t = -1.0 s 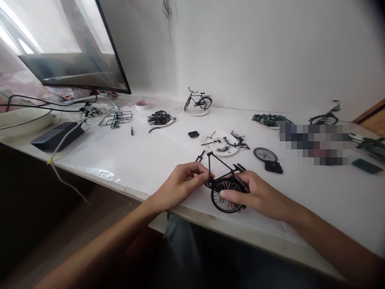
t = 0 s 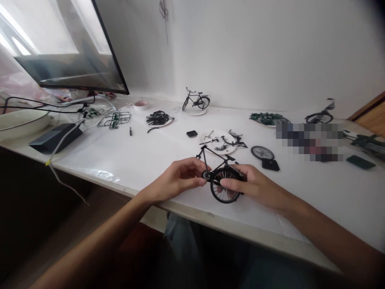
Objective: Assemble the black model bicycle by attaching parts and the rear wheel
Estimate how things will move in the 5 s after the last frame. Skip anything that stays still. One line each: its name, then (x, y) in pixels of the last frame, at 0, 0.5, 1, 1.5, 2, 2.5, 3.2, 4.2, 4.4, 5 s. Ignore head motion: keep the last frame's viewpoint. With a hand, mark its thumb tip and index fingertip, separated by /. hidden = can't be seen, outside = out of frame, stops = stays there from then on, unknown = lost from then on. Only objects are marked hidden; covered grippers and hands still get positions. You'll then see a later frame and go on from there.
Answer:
black model bicycle frame with rear wheel: (223, 178) (220, 172) (219, 165) (217, 167) (216, 169) (217, 171) (217, 172) (219, 174) (217, 173) (220, 175)
left hand: (206, 183)/(208, 173) (204, 172)/(205, 167) (208, 166)/(202, 171) (214, 177)/(208, 182) (213, 180)/(206, 190) (214, 181)/(209, 190) (215, 182)/(208, 190) (215, 171)/(208, 174) (217, 175)/(214, 176) (205, 183)/(217, 173)
right hand: (219, 182)/(221, 185) (224, 172)/(217, 173) (222, 170)/(217, 169) (219, 175)/(216, 172) (219, 177)/(217, 174) (219, 177)/(218, 176) (220, 177)/(218, 175) (220, 177)/(218, 175) (219, 180)/(215, 174) (225, 167)/(217, 174)

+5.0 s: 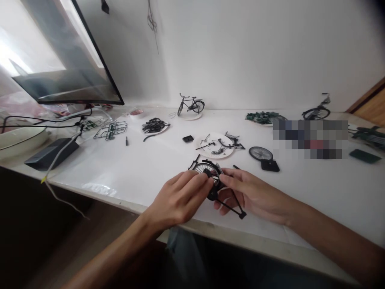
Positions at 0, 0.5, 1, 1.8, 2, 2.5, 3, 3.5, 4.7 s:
black model bicycle frame with rear wheel: (215, 181) (217, 180) (219, 185) (219, 187) (220, 187) (220, 188) (220, 187) (222, 183) (236, 168)
left hand: (201, 191)/(212, 180) (206, 174)/(203, 179) (208, 178)/(202, 185) (208, 178)/(202, 183) (207, 178)/(202, 184) (206, 178)/(202, 185) (207, 177)/(203, 184) (200, 169)/(203, 174) (200, 138)/(205, 140)
right hand: (221, 173)/(214, 180) (217, 182)/(217, 182) (214, 186)/(215, 191) (215, 190)/(214, 192) (215, 190)/(214, 193) (216, 192)/(217, 196) (215, 190)/(215, 194) (217, 185)/(216, 189) (231, 166)/(231, 171)

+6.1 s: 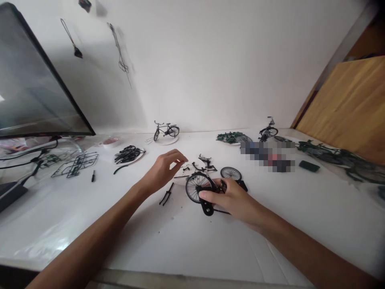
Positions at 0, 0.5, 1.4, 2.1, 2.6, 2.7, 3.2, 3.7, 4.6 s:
thin silver wire stay: (182, 165) (199, 171) (195, 168) (194, 168) (195, 169) (195, 170) (195, 170) (195, 170) hidden
left hand: (184, 162)/(189, 163) (198, 166)/(197, 167) (194, 163)/(196, 164) (195, 162)/(194, 167) (195, 163)/(195, 167) (195, 163)/(195, 167) (195, 164)/(195, 167) (196, 166)/(195, 166) (198, 180)/(208, 182)

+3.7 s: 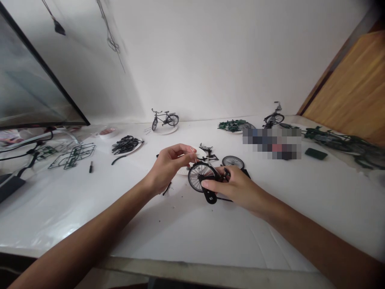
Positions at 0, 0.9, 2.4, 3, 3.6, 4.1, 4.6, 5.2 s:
black model bicycle frame with rear wheel: (207, 181) (210, 185) (213, 187) (210, 188) stops
left hand: (197, 154)/(196, 155) (200, 169)/(211, 171) (173, 148)/(185, 148) (179, 157)/(183, 155) (183, 156)/(185, 157) (185, 157)/(186, 158) (182, 153)/(185, 151) (175, 147)/(179, 146)
right hand: (203, 181)/(207, 186) (205, 185)/(207, 184) (207, 186)/(209, 185) (205, 187)/(209, 184) (203, 187)/(209, 185) (204, 188)/(208, 189) stops

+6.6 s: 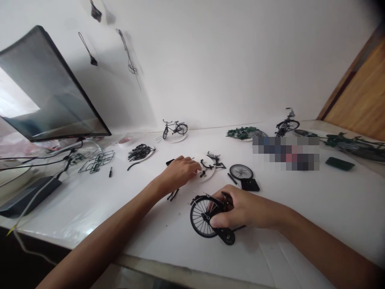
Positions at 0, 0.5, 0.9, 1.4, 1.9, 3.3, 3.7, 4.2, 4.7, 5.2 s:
left hand: (198, 173)/(201, 172) (192, 168)/(198, 167) (187, 160)/(190, 162) (179, 164)/(185, 165) (180, 162)/(183, 161) (194, 169)/(207, 163) (199, 170)/(211, 165) (192, 165)/(199, 154) (198, 166)/(203, 159) (199, 168)/(207, 163)

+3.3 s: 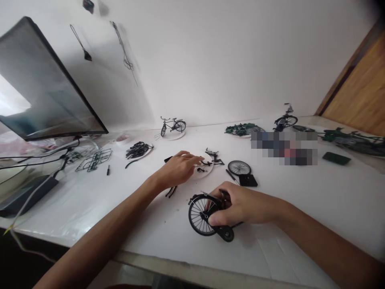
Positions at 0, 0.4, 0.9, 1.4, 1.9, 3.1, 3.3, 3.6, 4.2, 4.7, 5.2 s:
left hand: (192, 166)/(206, 159) (197, 167)/(210, 162) (190, 162)/(198, 151) (197, 163)/(201, 156) (198, 164)/(205, 160) (189, 151)/(190, 151) (186, 147)/(186, 148) (182, 145)/(182, 145) (186, 159)/(186, 160) (189, 156)/(188, 158) (188, 154)/(189, 154)

